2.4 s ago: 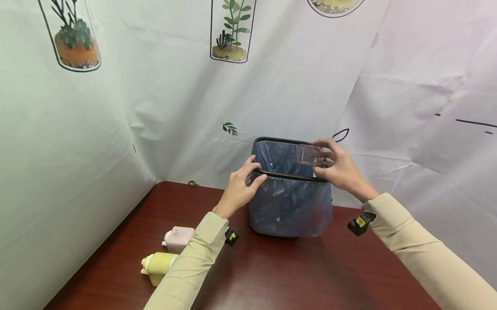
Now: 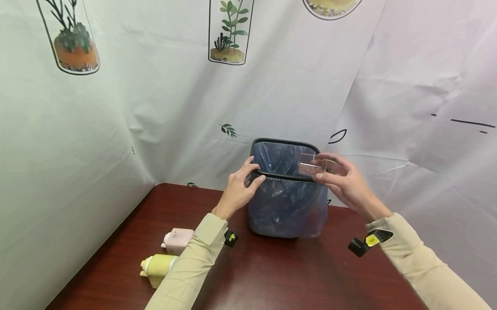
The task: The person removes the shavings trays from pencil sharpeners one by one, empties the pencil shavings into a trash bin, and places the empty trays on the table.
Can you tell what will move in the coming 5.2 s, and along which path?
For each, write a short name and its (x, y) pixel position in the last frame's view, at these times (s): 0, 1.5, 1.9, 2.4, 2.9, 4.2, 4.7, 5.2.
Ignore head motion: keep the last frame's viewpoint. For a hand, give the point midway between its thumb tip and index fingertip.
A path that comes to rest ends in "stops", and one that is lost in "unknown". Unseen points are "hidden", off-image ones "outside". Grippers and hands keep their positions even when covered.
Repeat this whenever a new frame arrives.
clear pinkish shavings tray: (310, 165) (298, 231) (294, 245) (291, 257) stops
yellow pencil sharpener: (158, 269) (158, 269) (158, 269) (158, 269) (158, 269) (167, 273) (172, 275) (175, 271)
left hand: (260, 173) (259, 173) (260, 173) (260, 173) (241, 183) (167, 269) (170, 270) (174, 267)
right hand: (316, 166) (302, 235) (297, 248) (294, 259) (294, 262) (209, 284) (178, 285) (179, 283)

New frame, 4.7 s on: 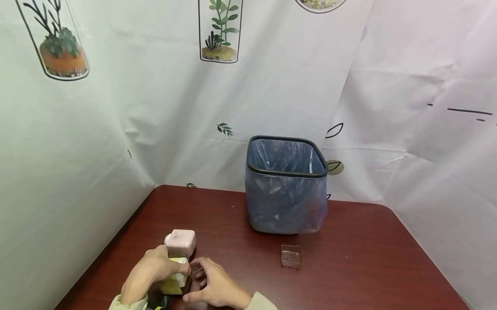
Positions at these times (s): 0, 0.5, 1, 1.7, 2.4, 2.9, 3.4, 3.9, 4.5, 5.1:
translucent yellow shavings tray: (186, 282) (192, 279) (196, 276) (209, 271) (246, 255) (256, 248) (263, 237) (265, 213) (280, 162) (280, 153)
yellow pencil sharpener: (172, 276) (175, 273) (175, 273) (169, 275) (167, 277) (162, 274) (158, 271) stops
left hand: (171, 271) (175, 268) (175, 268) (167, 269) (170, 269) (202, 202) (248, 170) (255, 171) stops
right hand: (180, 286) (181, 284) (185, 285) (211, 273) (248, 258) (259, 252) (265, 240) (269, 215) (283, 162) (277, 153)

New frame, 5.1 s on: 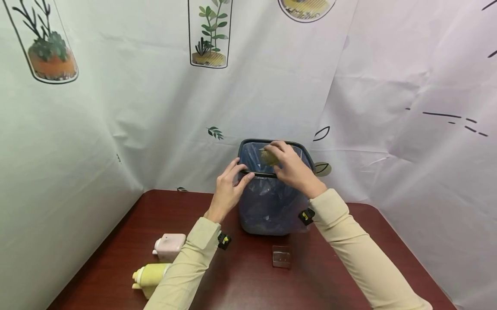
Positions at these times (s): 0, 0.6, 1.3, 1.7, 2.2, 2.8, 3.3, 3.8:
translucent yellow shavings tray: (270, 156) (269, 156) (261, 180) (258, 192) (255, 207) (253, 222) (250, 237) hidden
right hand: (267, 156) (266, 156) (266, 180) (263, 195) (259, 210) (256, 225) (253, 240) unknown

